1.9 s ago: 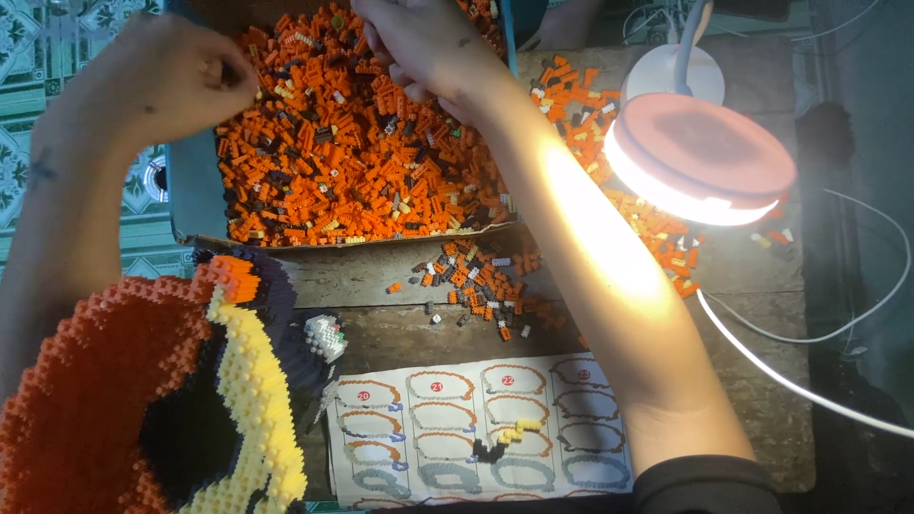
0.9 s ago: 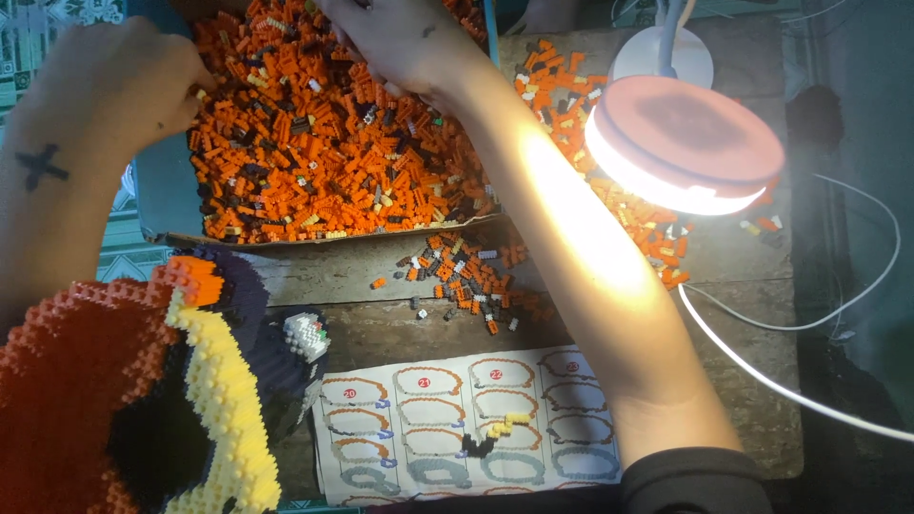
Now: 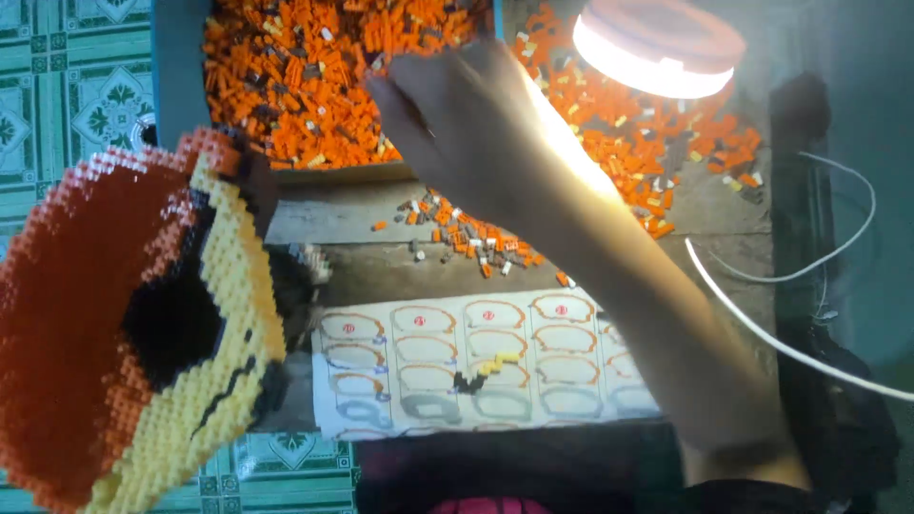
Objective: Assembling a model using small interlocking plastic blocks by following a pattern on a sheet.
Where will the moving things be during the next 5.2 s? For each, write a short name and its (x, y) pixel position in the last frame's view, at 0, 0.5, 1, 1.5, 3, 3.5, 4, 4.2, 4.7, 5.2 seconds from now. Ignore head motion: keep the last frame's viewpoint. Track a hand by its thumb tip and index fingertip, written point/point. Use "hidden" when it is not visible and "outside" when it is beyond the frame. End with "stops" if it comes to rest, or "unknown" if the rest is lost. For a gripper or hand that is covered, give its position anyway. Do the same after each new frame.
yellow and black block strip: (486, 370) (486, 370) (486, 370) (486, 370) (486, 370) (486, 370) (495, 381) (495, 383) (504, 377) (508, 378)
left hand: (129, 379)/(130, 370) (490, 381)/(479, 378) (527, 264)/(528, 240) (508, 291)/(516, 271) (482, 351)/(480, 350) (505, 317)/(503, 306) (493, 389)/(489, 372) (494, 389)/(491, 368) (499, 381)/(508, 373) (500, 381)/(509, 375)
right hand: (386, 89)/(421, 129) (562, 265)/(563, 259) (559, 250)/(547, 244) (566, 248)/(553, 242) (548, 380)/(550, 382) (551, 367)/(557, 373) (543, 371)/(546, 374) (541, 376)/(542, 375) (550, 370)/(535, 368) (539, 372)/(529, 367)

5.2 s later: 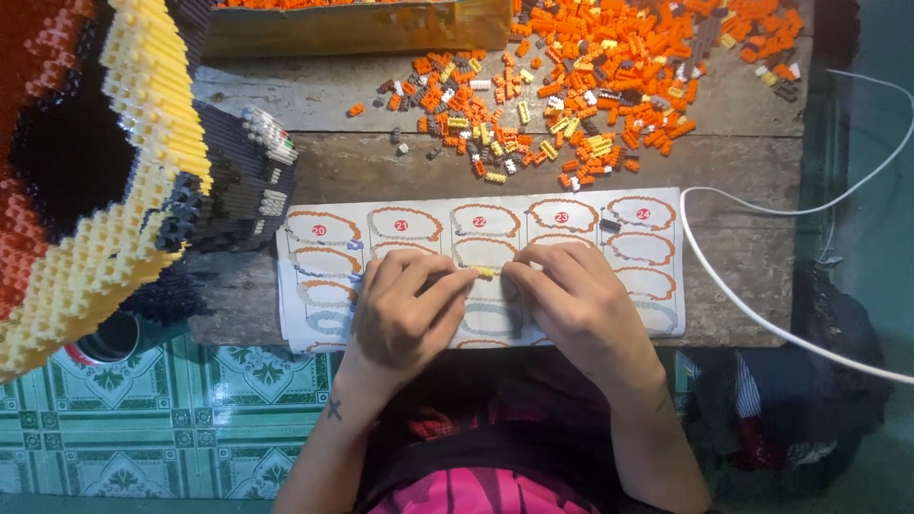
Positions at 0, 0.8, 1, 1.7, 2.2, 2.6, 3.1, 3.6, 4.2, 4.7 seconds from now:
right hand: (511, 271)/(498, 263) (506, 267)/(497, 271) (504, 267)/(493, 269) (502, 273)/(488, 270) (532, 128)/(527, 118) (528, 79)/(540, 85) (532, 270)/(524, 251) (519, 273)/(502, 272) (508, 275)/(501, 273) (509, 271)/(497, 274)

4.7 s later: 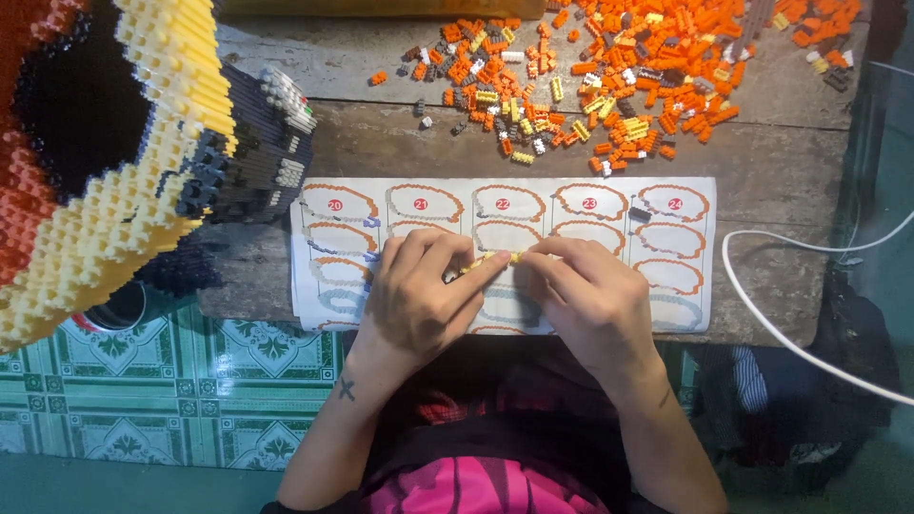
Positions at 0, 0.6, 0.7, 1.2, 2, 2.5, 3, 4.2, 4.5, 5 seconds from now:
yellow and black block strip: (494, 258) (508, 250) (510, 252) (523, 252) (526, 255) (524, 255) (524, 256) (517, 253) stops
left hand: (487, 271)/(512, 252) (462, 267)/(482, 246) (463, 266)/(481, 247) (482, 264)/(490, 255) (481, 262)/(487, 254) (481, 264)/(487, 255) (493, 268)/(490, 255) (483, 264)/(482, 255) (476, 262)/(479, 256) (473, 265)/(478, 259)
right hand: (533, 255)/(522, 257) (564, 244)/(545, 248) (568, 247)/(549, 248) (514, 281)/(488, 266) (518, 288)/(487, 269) (531, 282)/(497, 253) (533, 286)/(495, 256) (535, 285)/(500, 260) (538, 287)/(500, 258) (534, 285)/(508, 254)

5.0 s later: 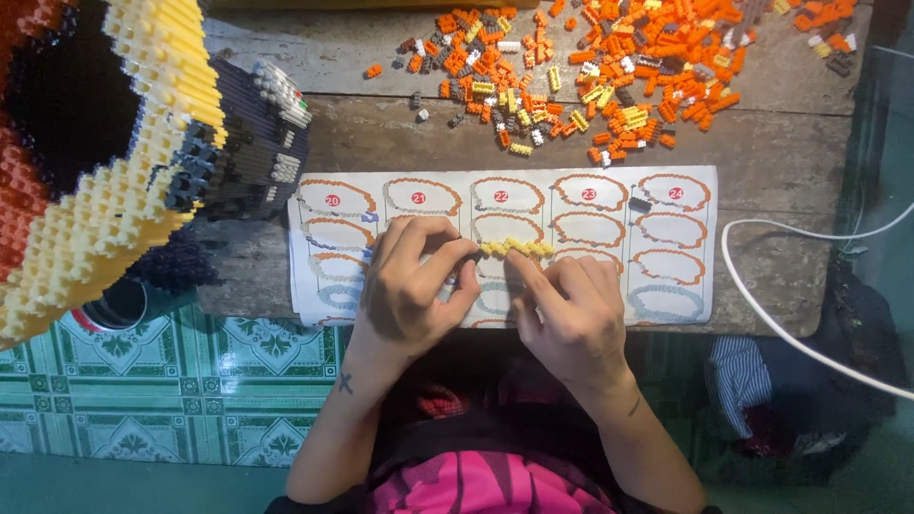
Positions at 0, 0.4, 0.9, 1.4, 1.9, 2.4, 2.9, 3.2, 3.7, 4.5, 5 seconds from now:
yellow and black block strip: (511, 247) (511, 245) (505, 239) (502, 239) (502, 236) (489, 241) (488, 239) (488, 238) (492, 239) stops
small yellow brick: (520, 148) (520, 148) (520, 148) (520, 148) (520, 148) (520, 148) (529, 161) (559, 238) (551, 243) (528, 241) (528, 241)
left hand: (472, 258)/(477, 252) (472, 257)/(477, 252) (466, 255)/(471, 251) (462, 257)/(470, 250) (458, 255)/(465, 249) (456, 252)/(466, 231) (466, 260)/(470, 213) (470, 258)/(477, 217) (505, 276)/(514, 241) stops
right hand: (534, 278)/(507, 246) (529, 277)/(510, 244) (532, 273)/(514, 245) (538, 272)/(518, 243) (548, 271)/(529, 240) (546, 230)/(529, 204) (540, 170)/(542, 160) (575, 240)/(564, 233) (564, 240)/(548, 238) (539, 237)/(527, 235) (540, 238)/(532, 235)

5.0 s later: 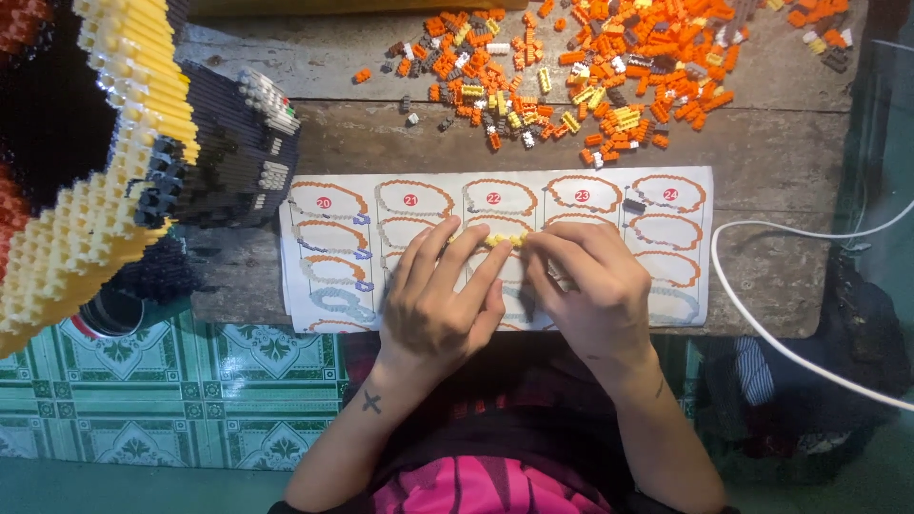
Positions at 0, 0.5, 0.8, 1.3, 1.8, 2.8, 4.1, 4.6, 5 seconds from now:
right hand: (535, 238)/(526, 236) (536, 237)/(522, 237) (532, 237)/(523, 240) (531, 237)/(523, 241) (534, 239)/(522, 238) (526, 253)/(515, 240) (560, 184)/(570, 171) (568, 233)/(556, 237) (542, 253)/(534, 255)

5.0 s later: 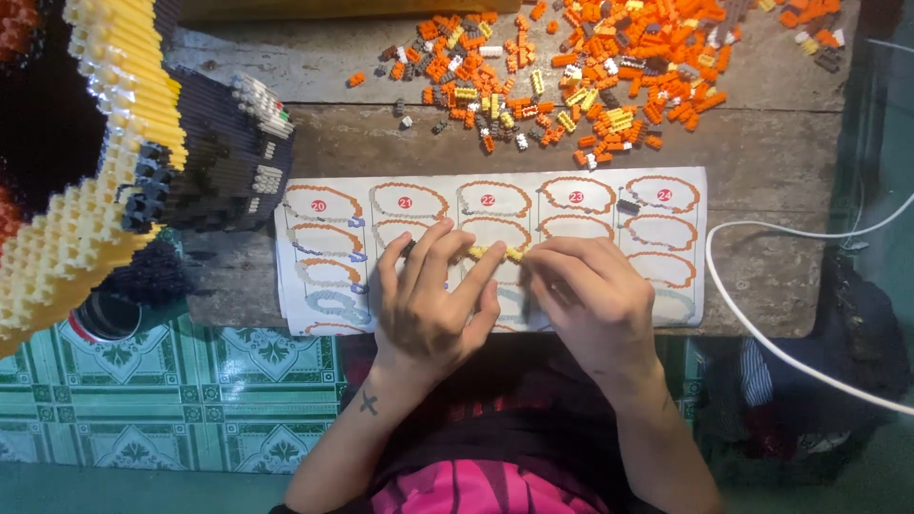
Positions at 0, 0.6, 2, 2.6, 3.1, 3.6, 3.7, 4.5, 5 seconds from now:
yellow and black block strip: (480, 251) (478, 252) (472, 279) (472, 280) (475, 280) (473, 280) (474, 280) (475, 279) (485, 270)
left hand: (493, 277)/(505, 242) (493, 277)/(505, 244) (481, 306)/(488, 253) (481, 308)/(488, 255) (482, 305)/(486, 257) (479, 286)/(482, 271) (479, 285)/(482, 272) (476, 282)/(479, 271) (484, 278)/(490, 236)
right hand: (536, 256)/(527, 257) (531, 257)/(521, 255) (517, 310)/(511, 285) (518, 307)/(512, 289) (522, 305)/(522, 260) (524, 287)/(512, 284) (526, 287)/(511, 284) (523, 286)/(511, 283) (529, 276)/(518, 278)

